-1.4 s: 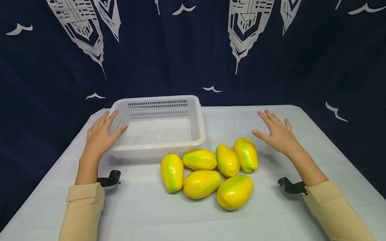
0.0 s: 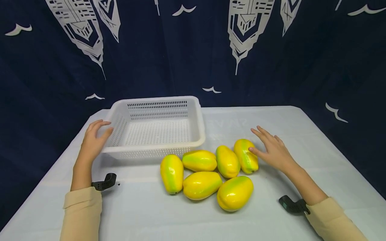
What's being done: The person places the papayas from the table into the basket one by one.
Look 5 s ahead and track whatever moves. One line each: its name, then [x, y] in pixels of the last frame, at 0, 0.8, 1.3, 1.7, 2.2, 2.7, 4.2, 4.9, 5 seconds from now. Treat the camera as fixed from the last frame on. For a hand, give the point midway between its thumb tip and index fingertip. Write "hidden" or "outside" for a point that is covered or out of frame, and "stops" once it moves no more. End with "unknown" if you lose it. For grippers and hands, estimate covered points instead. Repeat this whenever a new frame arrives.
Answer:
left hand: [115, 125] [110, 128] [110, 131] [114, 133] [112, 134] [108, 138] [107, 135] stops
right hand: [254, 139] [252, 144] [249, 148] stops

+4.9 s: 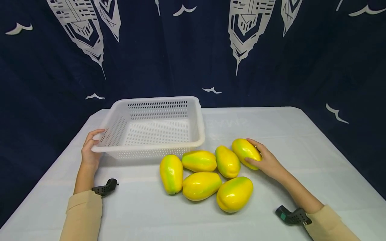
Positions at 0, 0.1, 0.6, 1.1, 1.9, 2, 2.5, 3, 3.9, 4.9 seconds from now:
yellow-green papaya: [247, 154] [246, 153] [246, 152] [247, 151] [250, 147] [250, 147] [251, 144] [249, 144] [243, 148] [236, 154]
right hand: [250, 148] [250, 148] [250, 148] [251, 147] [255, 143] [255, 142] [256, 141] [256, 141] [250, 145] [242, 152]

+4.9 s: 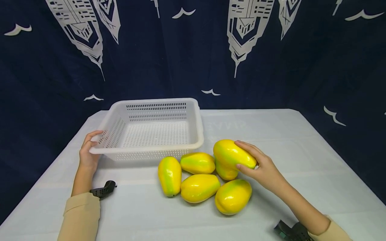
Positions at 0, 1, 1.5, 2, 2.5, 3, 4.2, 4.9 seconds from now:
yellow-green papaya: [234, 155] [228, 155] [224, 154] [221, 151] [216, 146] [211, 142] [203, 139] [202, 139]
right hand: [240, 153] [234, 154] [230, 153] [227, 150] unknown

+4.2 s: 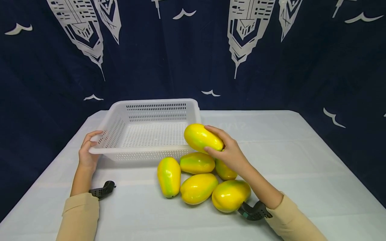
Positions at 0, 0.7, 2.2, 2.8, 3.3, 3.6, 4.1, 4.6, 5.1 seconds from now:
yellow-green papaya: [203, 139] [201, 139] [192, 133] [187, 135] [185, 138] [185, 139] [184, 143] stops
right hand: [209, 136] [208, 139] [197, 130] [192, 130] [190, 134] [189, 136] [190, 138] [191, 136] [196, 131]

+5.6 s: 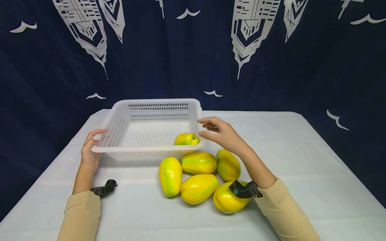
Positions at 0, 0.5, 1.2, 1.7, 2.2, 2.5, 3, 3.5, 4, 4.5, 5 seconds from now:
right hand: [203, 127] [208, 128] [212, 129] [216, 130] [220, 134] [223, 137] [226, 143] [227, 151] [230, 159] [228, 169] [225, 179]

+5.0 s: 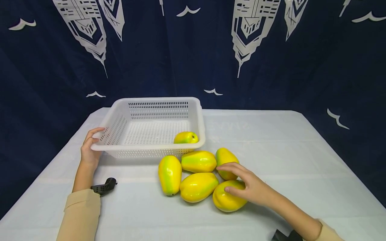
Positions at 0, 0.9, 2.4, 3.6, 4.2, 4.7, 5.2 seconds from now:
yellow-green papaya: [232, 195] [233, 201] [236, 207] [234, 207] [233, 207] [234, 201] [235, 197]
right hand: [225, 178] [224, 192] [240, 209] [232, 206] [230, 206] [231, 200] [233, 196]

